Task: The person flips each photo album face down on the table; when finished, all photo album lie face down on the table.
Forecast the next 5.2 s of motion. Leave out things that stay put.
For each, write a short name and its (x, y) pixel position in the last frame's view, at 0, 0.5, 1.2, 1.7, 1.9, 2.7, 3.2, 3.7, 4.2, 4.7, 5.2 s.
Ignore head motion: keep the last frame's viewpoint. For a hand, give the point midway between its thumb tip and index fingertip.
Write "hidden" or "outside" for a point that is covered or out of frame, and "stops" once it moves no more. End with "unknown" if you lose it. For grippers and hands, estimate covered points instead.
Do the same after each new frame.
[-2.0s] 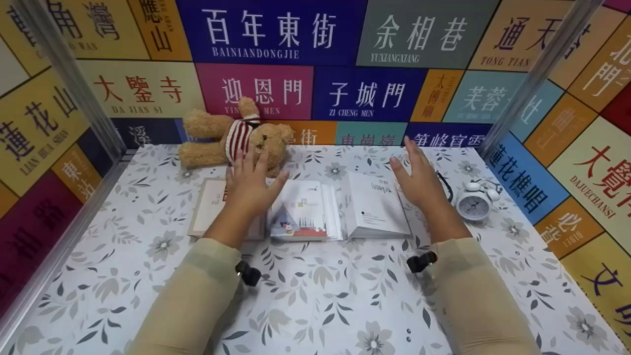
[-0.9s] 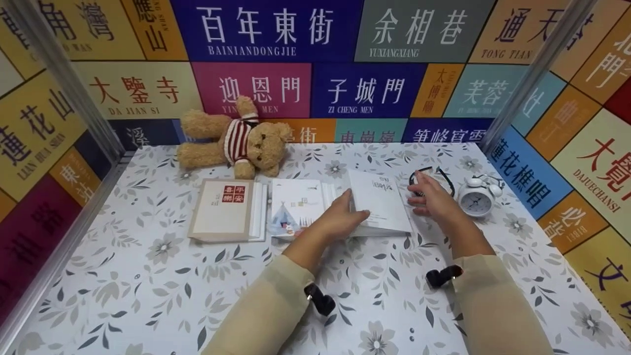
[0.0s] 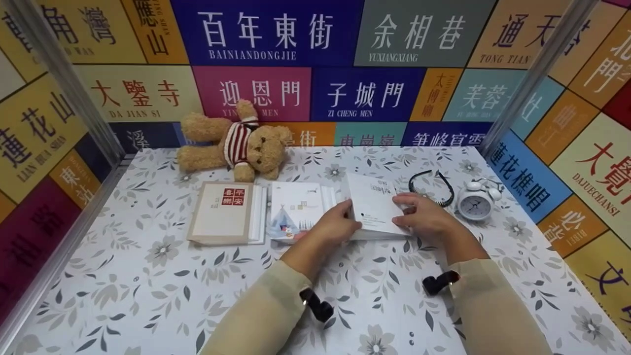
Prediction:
left hand: (362, 206) (364, 199) (367, 181) (370, 192) (370, 196) (362, 195) (364, 193) (324, 179) (282, 181) (284, 198) (283, 201)
right hand: (398, 206) (390, 200) (385, 174) (395, 175) (400, 176) (405, 194) (405, 186) (362, 178) (327, 185) (321, 203) unknown

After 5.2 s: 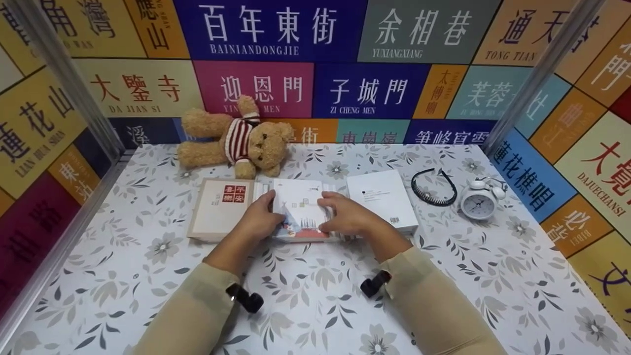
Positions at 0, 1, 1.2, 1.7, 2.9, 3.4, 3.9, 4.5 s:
left hand: (285, 198) (298, 173) (302, 176) (297, 184) (304, 206) (304, 211) (303, 210) (247, 174)

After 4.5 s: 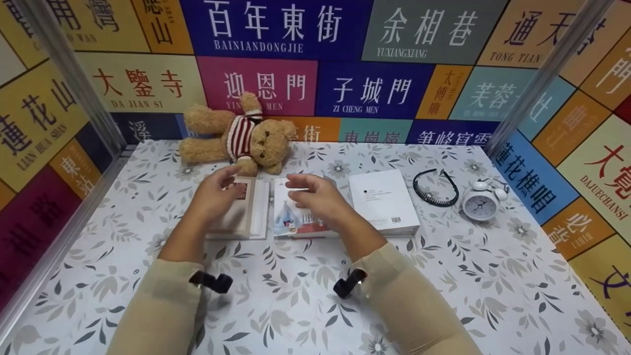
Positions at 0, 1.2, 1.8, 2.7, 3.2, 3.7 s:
beige photo album with red characters: (229, 207) (227, 207) (231, 196) (239, 195) (238, 196) (234, 200)
left hand: (249, 171) (210, 191) (219, 165) (240, 168) (239, 170) (222, 180)
right hand: (294, 181) (240, 208) (248, 192) (256, 175) (256, 177) (266, 181)

